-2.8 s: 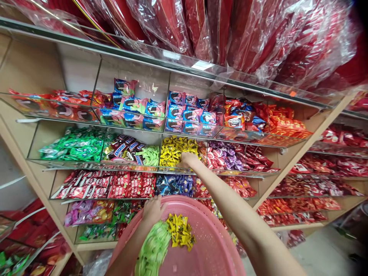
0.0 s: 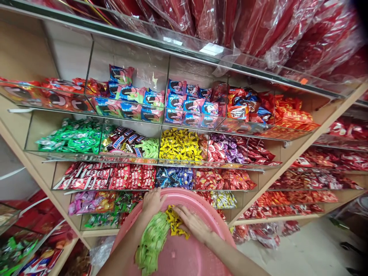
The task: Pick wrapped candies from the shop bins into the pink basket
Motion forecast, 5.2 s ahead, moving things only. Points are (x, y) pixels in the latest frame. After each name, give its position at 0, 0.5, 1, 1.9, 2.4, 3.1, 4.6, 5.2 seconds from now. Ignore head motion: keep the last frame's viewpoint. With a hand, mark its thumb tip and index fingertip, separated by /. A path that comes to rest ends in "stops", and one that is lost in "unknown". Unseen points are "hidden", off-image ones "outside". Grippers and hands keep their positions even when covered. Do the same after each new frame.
yellow wrapped candies: hidden hidden hidden hidden (183, 148) (184, 149) (177, 207) hidden
right hand: (182, 225)/(173, 208) (184, 226)/(176, 206) (177, 216)/(176, 196) (179, 151)/(184, 146) (181, 152)/(183, 146) (183, 148)/(182, 146) (178, 209)/(177, 208) (178, 213)/(176, 204)

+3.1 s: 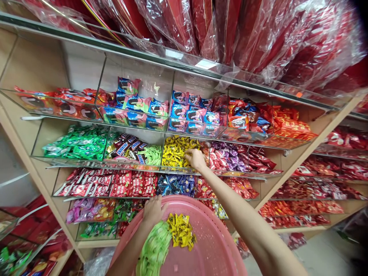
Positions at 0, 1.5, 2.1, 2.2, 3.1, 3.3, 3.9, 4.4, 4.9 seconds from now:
pink plastic basket: (178, 243) (177, 251) (177, 250) (177, 250) (177, 239) (177, 240) (177, 240) (178, 241) (177, 245)
yellow wrapped candies: (186, 156) (179, 216) hidden hidden hidden hidden hidden hidden hidden
yellow wrapped candies: hidden hidden hidden hidden hidden hidden (186, 161) (192, 158) (194, 161)
right hand: (185, 155)/(185, 153) (180, 219)/(179, 218) (180, 223)/(177, 213) (179, 223)/(177, 212) unknown

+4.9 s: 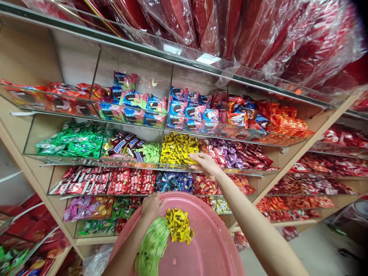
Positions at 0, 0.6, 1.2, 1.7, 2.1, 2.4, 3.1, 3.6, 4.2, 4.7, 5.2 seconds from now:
yellow wrapped candies: (192, 159) (190, 211) (191, 227) hidden hidden hidden hidden hidden hidden hidden hidden
right hand: (189, 157)/(189, 157) (187, 213)/(189, 213) (193, 234)/(191, 229) (193, 235)/(188, 223) (193, 231)/(187, 218) unknown

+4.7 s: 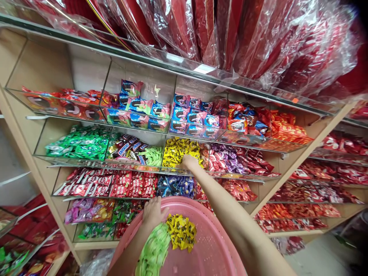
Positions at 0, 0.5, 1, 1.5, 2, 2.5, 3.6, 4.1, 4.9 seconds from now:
pink plastic basket: (177, 244) (177, 245) (177, 244) (177, 245) (177, 245) (177, 245) (177, 249) (175, 251) (175, 252)
yellow wrapped candies: hidden hidden hidden hidden (183, 158) (186, 159) (186, 165) (184, 213) (188, 214)
right hand: (177, 169)/(183, 161) (181, 167)/(185, 157) (183, 164)/(181, 156) (179, 166)/(181, 159) (182, 169)/(181, 162) (182, 163)/(184, 159) (182, 171)/(184, 165) (181, 217)/(184, 213) (189, 218)/(189, 215)

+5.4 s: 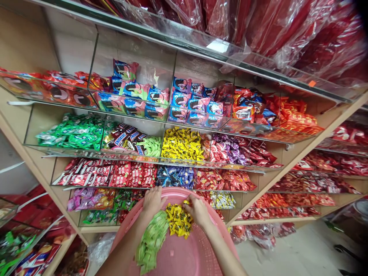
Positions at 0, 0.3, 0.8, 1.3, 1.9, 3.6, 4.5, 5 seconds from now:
pink plastic basket: (174, 238) (174, 238) (175, 239) (175, 235) (176, 232) (193, 235) (217, 245) (202, 251)
yellow wrapped candies: hidden hidden hidden hidden hidden hidden (231, 205) (217, 217)
left hand: (166, 196)/(161, 190) (166, 196)/(162, 190) (166, 195)/(162, 190) (166, 195)/(162, 190) (165, 195)/(161, 190) (191, 201)/(186, 194) (206, 199)/(200, 192) (199, 202)/(195, 194)
right hand: (187, 205)/(188, 203) (177, 217)/(178, 214) (177, 222)/(175, 218) (174, 207)/(177, 205) (175, 161)/(186, 154) (186, 159)/(183, 151) (228, 206)/(228, 205) (216, 219)/(215, 217)

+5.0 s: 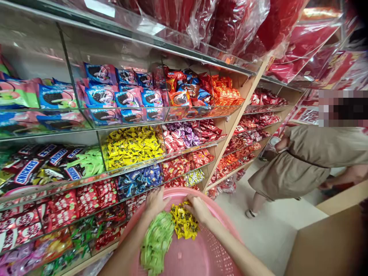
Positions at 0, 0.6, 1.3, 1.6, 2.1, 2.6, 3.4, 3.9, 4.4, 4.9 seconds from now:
pink plastic basket: (180, 240) (166, 260) (160, 268) (147, 266) (104, 275) outside (89, 262) (80, 270) outside outside
yellow wrapped candies: (186, 203) (176, 218) (167, 219) (158, 216) (126, 231) (124, 240) hidden hidden hidden hidden
yellow wrapped candies: hidden hidden hidden hidden hidden hidden hidden (124, 144) (126, 143) (75, 247)
left hand: (169, 197)/(165, 191) (158, 209)/(156, 199) (146, 217)/(142, 209) (136, 215)/(134, 206) (109, 221)/(111, 209) (105, 227)/(109, 215) (76, 230)/(79, 217) (67, 236)/(72, 221) (52, 243)/(56, 229) (69, 236)/(70, 224)
right hand: (186, 206)/(185, 204) (176, 218)/(174, 217) (165, 219)/(164, 220) (155, 220)/(156, 216) (125, 232)/(123, 235) (122, 238)/(124, 236) (116, 155)/(114, 146) (114, 144)/(126, 139) (115, 145)/(131, 136) (66, 259)/(68, 242)

